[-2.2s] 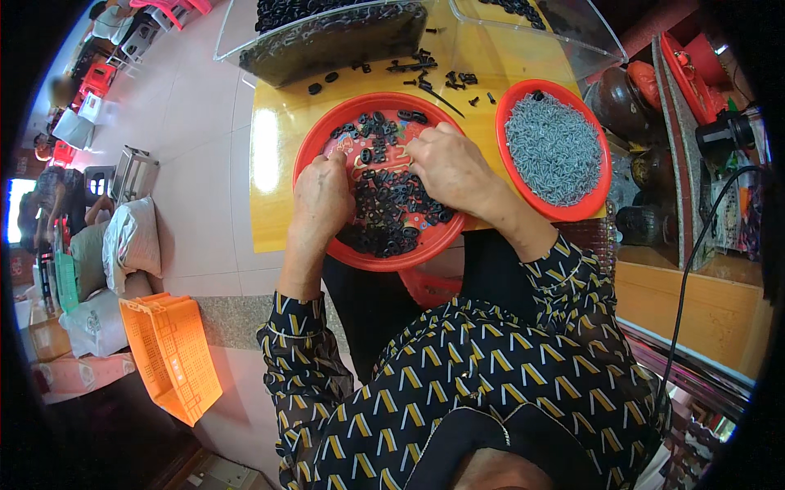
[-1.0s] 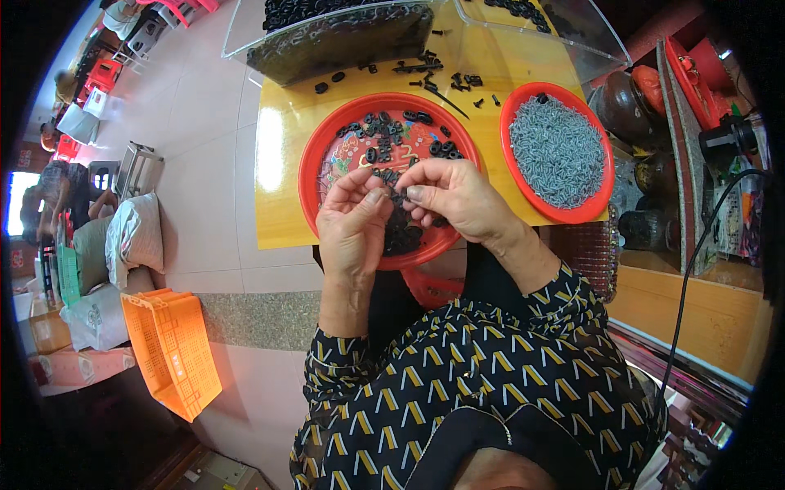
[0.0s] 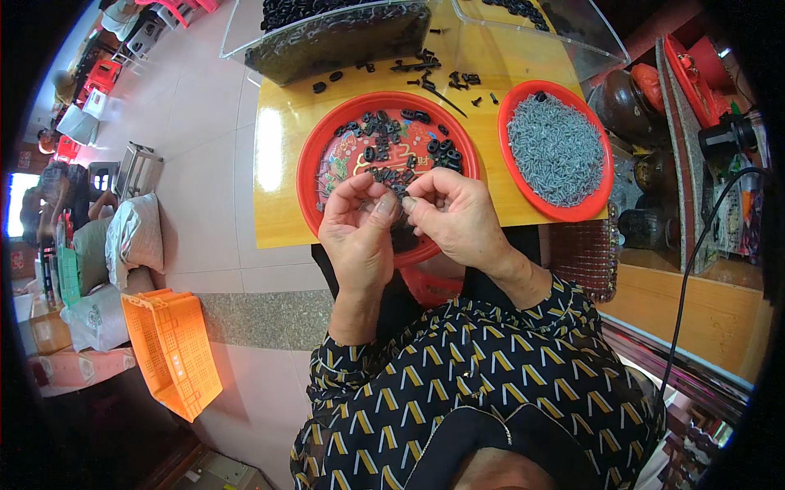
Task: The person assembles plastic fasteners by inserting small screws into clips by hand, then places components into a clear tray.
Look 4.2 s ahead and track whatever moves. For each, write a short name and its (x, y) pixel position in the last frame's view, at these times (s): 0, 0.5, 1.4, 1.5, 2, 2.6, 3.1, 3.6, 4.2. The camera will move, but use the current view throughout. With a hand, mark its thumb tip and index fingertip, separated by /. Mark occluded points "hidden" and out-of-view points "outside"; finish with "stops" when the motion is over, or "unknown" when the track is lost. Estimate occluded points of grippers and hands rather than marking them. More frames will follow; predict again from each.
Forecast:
small black plastic clip insert: (404, 196) (405, 196) (418, 200) (423, 202) (461, 195) (468, 190) (440, 192) (422, 206) (418, 214)
small metal screw: hidden hidden (414, 206) (420, 207) (452, 198) (458, 194) (430, 197) (412, 212) hidden
left hand: (386, 201)/(367, 176) (387, 199)/(368, 176) (409, 203)/(412, 202) (413, 207)/(417, 207) (420, 156)/(418, 147) (422, 157)/(422, 147) (393, 211)/(400, 196) (394, 227)/(394, 200) (405, 232)/(401, 204)
right hand: (405, 202)/(407, 199) (406, 201)/(408, 201) (423, 204)/(419, 200) (425, 209)/(423, 206) (460, 199)/(460, 204) (468, 191)/(466, 193) (442, 198)/(439, 195) (423, 214)/(422, 209) (418, 219)/(423, 216)

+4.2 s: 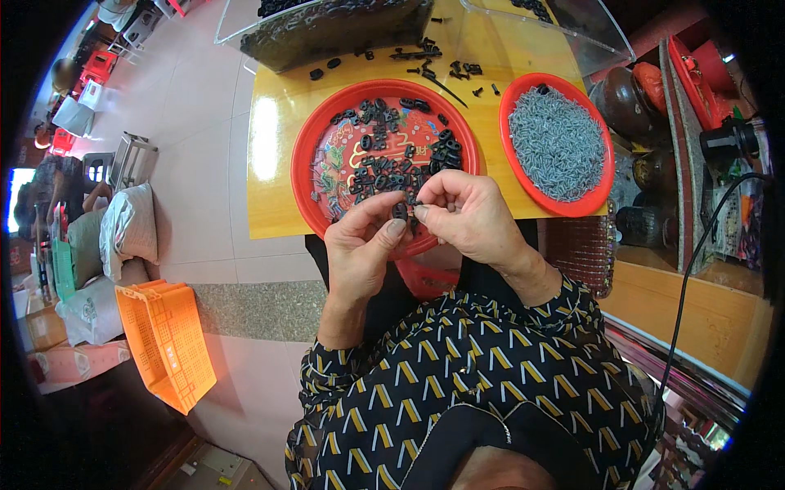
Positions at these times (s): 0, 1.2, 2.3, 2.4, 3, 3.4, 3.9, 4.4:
black oval plastic housing: (400, 212) (412, 215) (508, 27) hidden hidden hidden hidden hidden
left hand: (403, 223)/(399, 194) (408, 225)/(408, 199) (339, 196)/(338, 186) (333, 170)/(336, 165) (335, 175)/(337, 163) (335, 168)/(338, 160) (337, 166)/(344, 158) (372, 194)/(379, 192)
right hand: (416, 210)/(421, 206) (420, 212)/(420, 210) (528, 41)/(513, 38) (539, 28)/(523, 23) (427, 142)/(418, 136) (414, 151)/(412, 147) (425, 152)/(420, 144) (412, 204)/(408, 193)

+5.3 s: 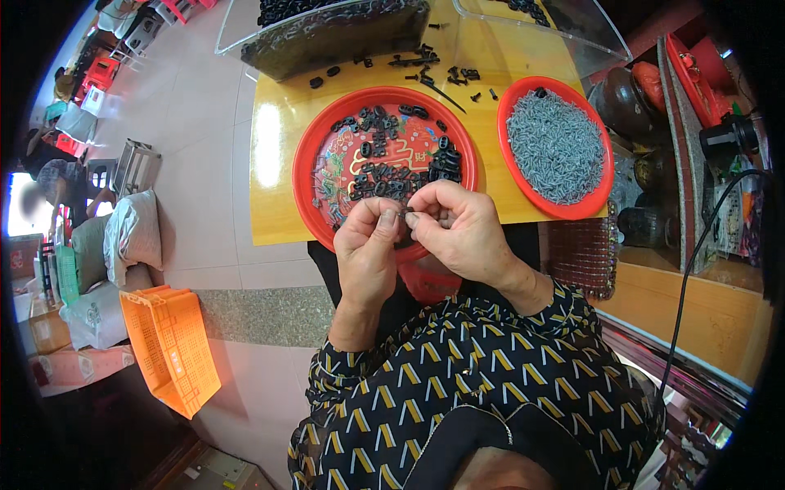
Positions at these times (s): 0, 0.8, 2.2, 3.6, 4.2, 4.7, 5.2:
small black plastic clip insert: (408, 211) (417, 212) (437, 187) (424, 206) (420, 210) hidden hidden
black oval plastic housing: hidden hidden (407, 201) (405, 218) (411, 218) stops
small metal screw: (401, 213) (413, 215) (427, 192) (417, 212) hidden hidden hidden
left hand: (389, 213)/(396, 208) (407, 214)/(413, 215) (407, 210)/(404, 186) (400, 225)/(400, 199) (410, 231)/(409, 203) stops
right hand: (411, 220)/(412, 212) (421, 217)/(419, 216) (444, 191)/(439, 186) (425, 212)/(425, 210) (420, 216)/(421, 212) stops

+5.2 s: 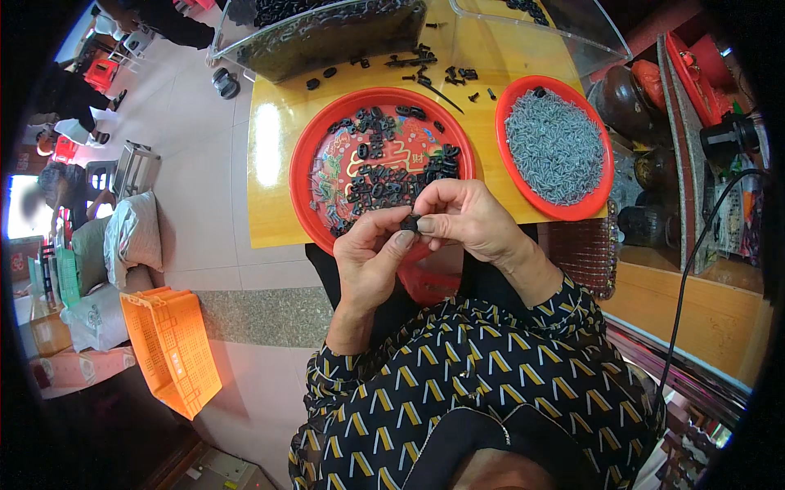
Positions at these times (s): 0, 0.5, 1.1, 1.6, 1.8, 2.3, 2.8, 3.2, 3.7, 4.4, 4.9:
black oval plastic housing: (411, 224) (412, 226) (476, 39) hidden hidden hidden hidden hidden hidden hidden hidden
small black plastic clip insert: hidden hidden hidden hidden hidden hidden hidden (413, 182) (406, 204) (404, 215) (406, 218)
left hand: (409, 234)/(406, 210) (413, 235)/(412, 214) (380, 230)/(369, 200) (332, 224)/(325, 206) (332, 219)/(323, 203) (310, 180)/(313, 168) (327, 160)/(324, 157) (327, 172)/(332, 159) (375, 210)/(378, 203) (383, 215)/(376, 199) (393, 220)/(385, 205)
right hand: (421, 223)/(421, 217) (418, 226)/(421, 220) (485, 69)/(476, 71) (453, 129)/(450, 122) (440, 129)/(441, 124) (437, 143)/(434, 135) (428, 188)/(419, 177) (426, 184)/(423, 176) (413, 206)/(413, 203) (407, 219)/(406, 217) (411, 223)/(412, 224)

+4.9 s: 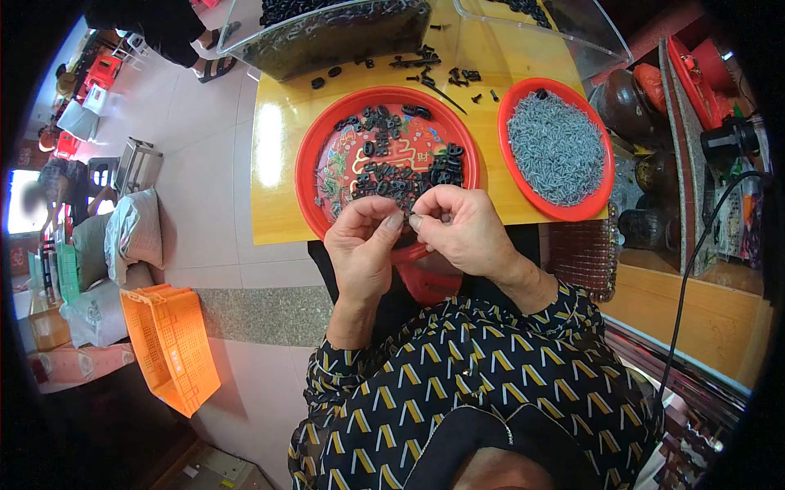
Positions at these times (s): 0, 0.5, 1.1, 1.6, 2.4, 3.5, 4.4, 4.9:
small black plastic clip insert: (410, 216) (422, 201) (480, 176) (457, 170) (423, 197) (419, 209) hidden hidden
black oval plastic housing: hidden hidden hidden (428, 182) (397, 208) (409, 215) (413, 220) (409, 214)
left hand: (397, 217)/(390, 202) (414, 201)/(412, 192) (451, 155)/(451, 148) (424, 186)/(424, 179) (393, 208)/(390, 196) (409, 226)/(403, 201) (411, 229)/(411, 206) (407, 226)/(403, 198)
right hand: (415, 220)/(416, 222) (427, 206)/(425, 205) (488, 174)/(484, 174) (465, 172)/(461, 170) (428, 202)/(424, 198) (420, 213)/(423, 211) stops

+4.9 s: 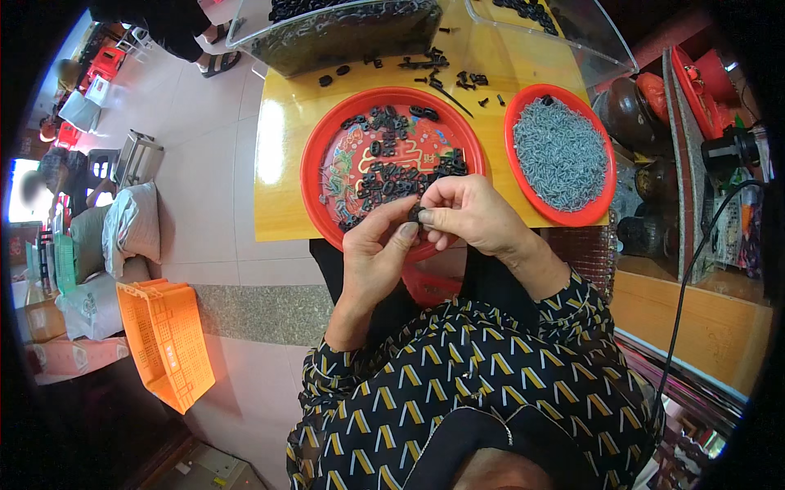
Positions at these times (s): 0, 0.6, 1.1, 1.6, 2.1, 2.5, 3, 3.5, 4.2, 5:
small black plastic clip insert: hidden hidden hidden hidden (416, 200) (415, 214) (416, 217) (421, 216) (504, 160) (464, 171)
left hand: (414, 226)/(411, 199) (349, 186)/(351, 181) (348, 183)/(348, 175) (348, 180)/(348, 173) (381, 208)/(384, 201) (393, 215)/(388, 198) (400, 219)/(392, 203) (415, 217)/(411, 209) (452, 162)/(454, 155) (442, 178)/(442, 169)
right hand: (425, 215)/(424, 214) (503, 97)/(495, 100) (455, 155)/(449, 151) (455, 158)/(446, 152) (423, 198)/(419, 199) (423, 219)/(418, 209) (421, 222)/(418, 215) (427, 220)/(423, 217) (510, 160)/(508, 157) (474, 170)/(466, 166)

